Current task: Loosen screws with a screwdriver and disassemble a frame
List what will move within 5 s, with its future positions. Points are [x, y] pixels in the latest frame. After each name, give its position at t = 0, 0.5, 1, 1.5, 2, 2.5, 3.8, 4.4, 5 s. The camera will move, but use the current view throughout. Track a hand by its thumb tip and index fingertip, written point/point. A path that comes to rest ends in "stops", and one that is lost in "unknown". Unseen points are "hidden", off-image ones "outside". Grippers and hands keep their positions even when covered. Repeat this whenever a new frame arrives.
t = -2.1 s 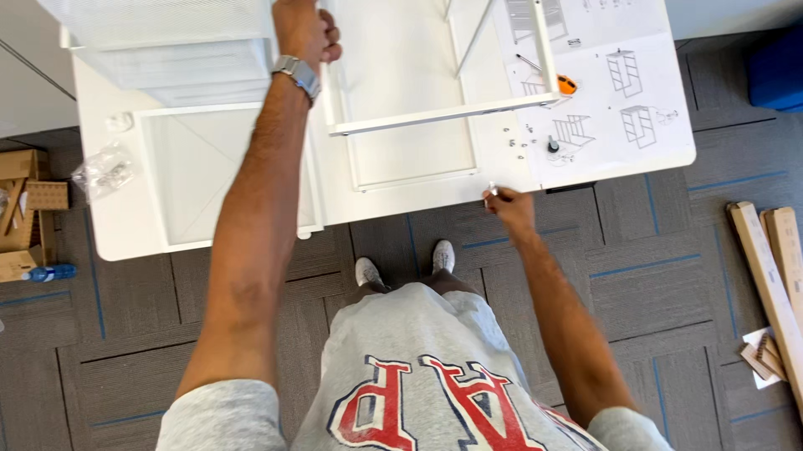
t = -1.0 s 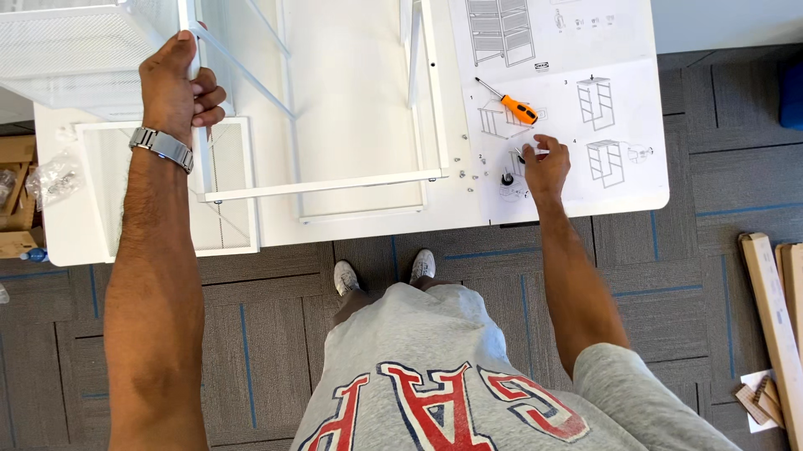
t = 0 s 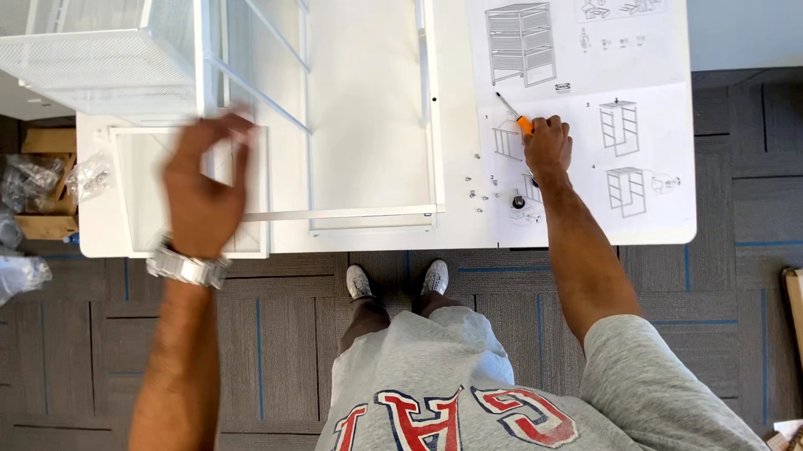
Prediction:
orange-handled screwdriver: [521, 120] [513, 216] [430, 296] [427, 300] [419, 301] [421, 304] [422, 306] [416, 301] [409, 300]
left hand: [242, 139]/[245, 119] [403, 215]/[410, 190] [381, 214]/[387, 188] [383, 214]/[386, 199] stops
right hand: [527, 134]/[535, 122] [521, 225]/[507, 219] [451, 295]/[447, 276] [453, 292]/[449, 273] [448, 293]/[443, 273] [451, 294]/[443, 276] [446, 294]/[463, 277] [437, 284]/[422, 280] [445, 294]/[422, 276]

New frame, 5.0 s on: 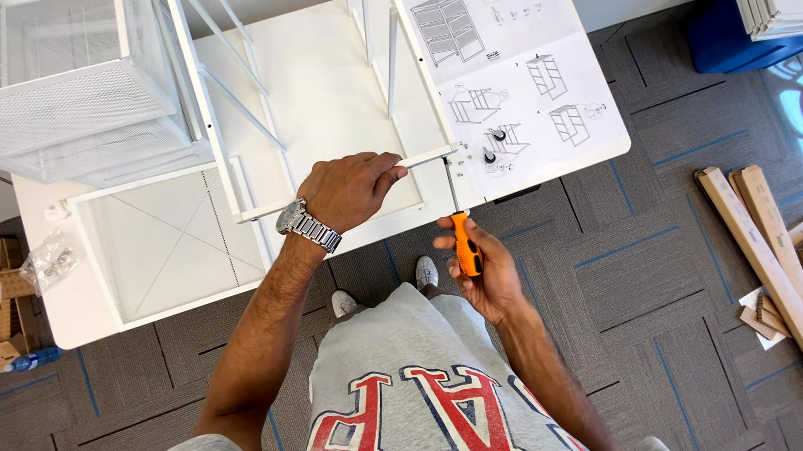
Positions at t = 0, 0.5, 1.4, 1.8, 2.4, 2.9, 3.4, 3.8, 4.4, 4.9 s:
right hand: [473, 222]/[443, 222] [471, 228]/[470, 206] [478, 221]/[443, 217] [454, 229]/[464, 222] [460, 223]/[442, 229] [452, 220]/[462, 208] [460, 222]/[469, 203] [472, 214]/[450, 223] [474, 212]/[454, 208] [462, 218]/[473, 206]

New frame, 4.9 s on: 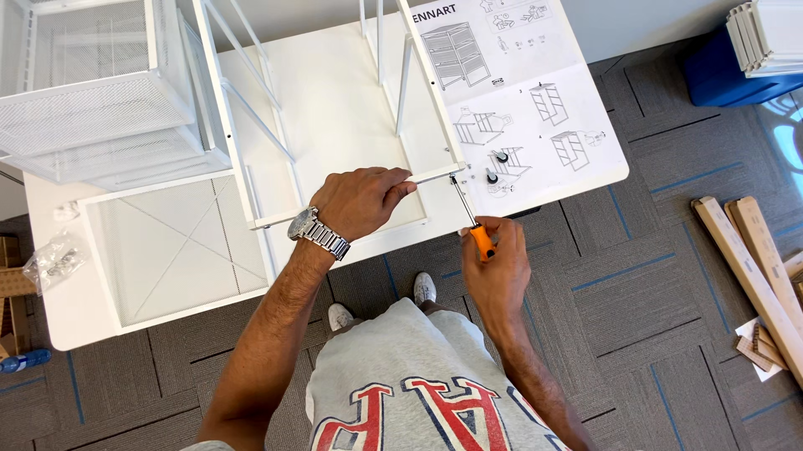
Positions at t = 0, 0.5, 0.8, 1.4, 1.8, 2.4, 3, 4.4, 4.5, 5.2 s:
right hand: [467, 234]/[479, 222] [474, 231]/[482, 216] [468, 242]/[465, 231] [490, 240]/[481, 233] [467, 242]/[477, 236] [469, 241]/[460, 240] [482, 250]/[459, 244] [479, 245]/[459, 237] stops

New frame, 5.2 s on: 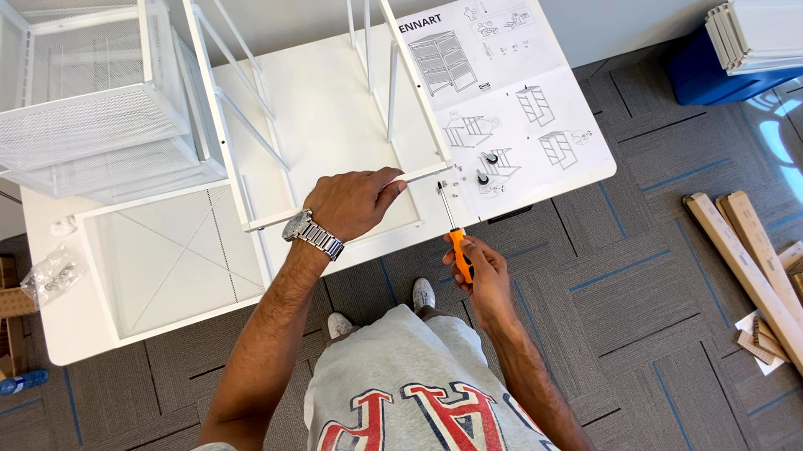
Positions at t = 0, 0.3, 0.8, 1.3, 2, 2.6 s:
orange-handled screwdriver: [455, 233] [457, 222] [462, 228] [464, 230] [434, 321] [459, 443]
left hand: [397, 184]/[397, 178] [397, 184]/[397, 177] [393, 186]/[393, 179] [396, 187]/[400, 165] [327, 328]/[337, 308] outside
right hand: [467, 243]/[449, 237] [465, 227]/[451, 227] [469, 233]/[459, 233] [471, 233]/[459, 234] [440, 329]/[429, 326] outside/[455, 449]

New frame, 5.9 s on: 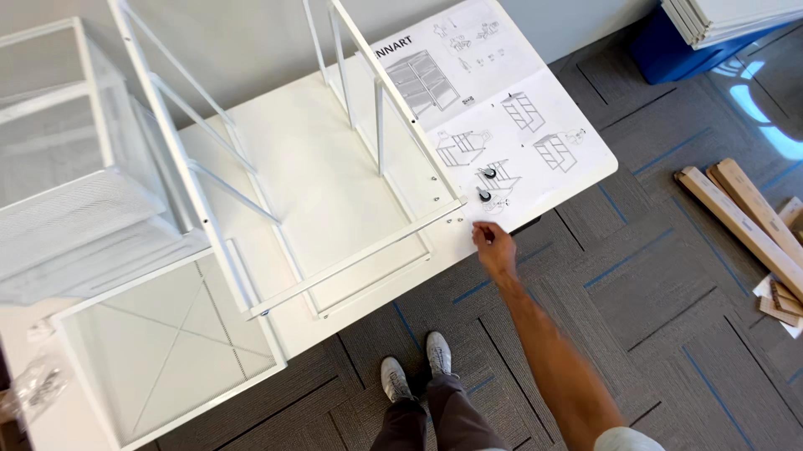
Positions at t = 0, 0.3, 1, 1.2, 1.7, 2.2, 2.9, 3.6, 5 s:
orange-handled screwdriver: hidden [350, 439] [404, 354] [400, 343] [351, 359] [307, 376] [305, 377] [288, 388] [295, 384]
white metal drawer frame: [299, 157] [299, 157] [299, 157] [299, 157] [299, 157] [308, 171] [305, 168] [309, 169] [312, 173]
right hand: [477, 230]/[473, 227] [475, 275]/[470, 272] [455, 323]/[446, 316] [423, 367]/[410, 347] [365, 368]/[354, 370] [319, 395]/[309, 397] [307, 407]/[321, 384] [289, 409]/[275, 398] [313, 388]/[282, 391]

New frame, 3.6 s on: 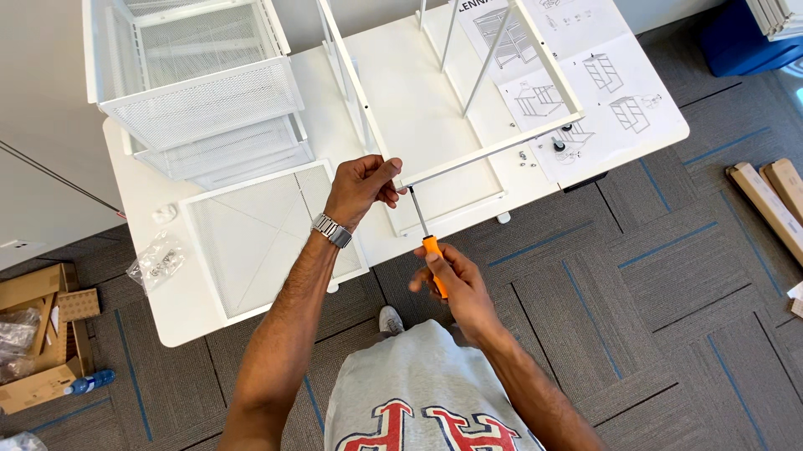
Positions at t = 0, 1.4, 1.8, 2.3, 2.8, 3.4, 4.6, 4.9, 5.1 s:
left hand: [399, 162]/[398, 176] [376, 125]/[390, 141] [380, 126]/[393, 151] stops
right hand: [433, 252]/[414, 250] [451, 241]/[423, 243] [427, 259]/[429, 237] [433, 250]/[435, 223] [438, 236]/[414, 225] [425, 235]/[436, 229] [436, 247]/[427, 231] [436, 245]/[411, 237] [430, 244]/[418, 232]

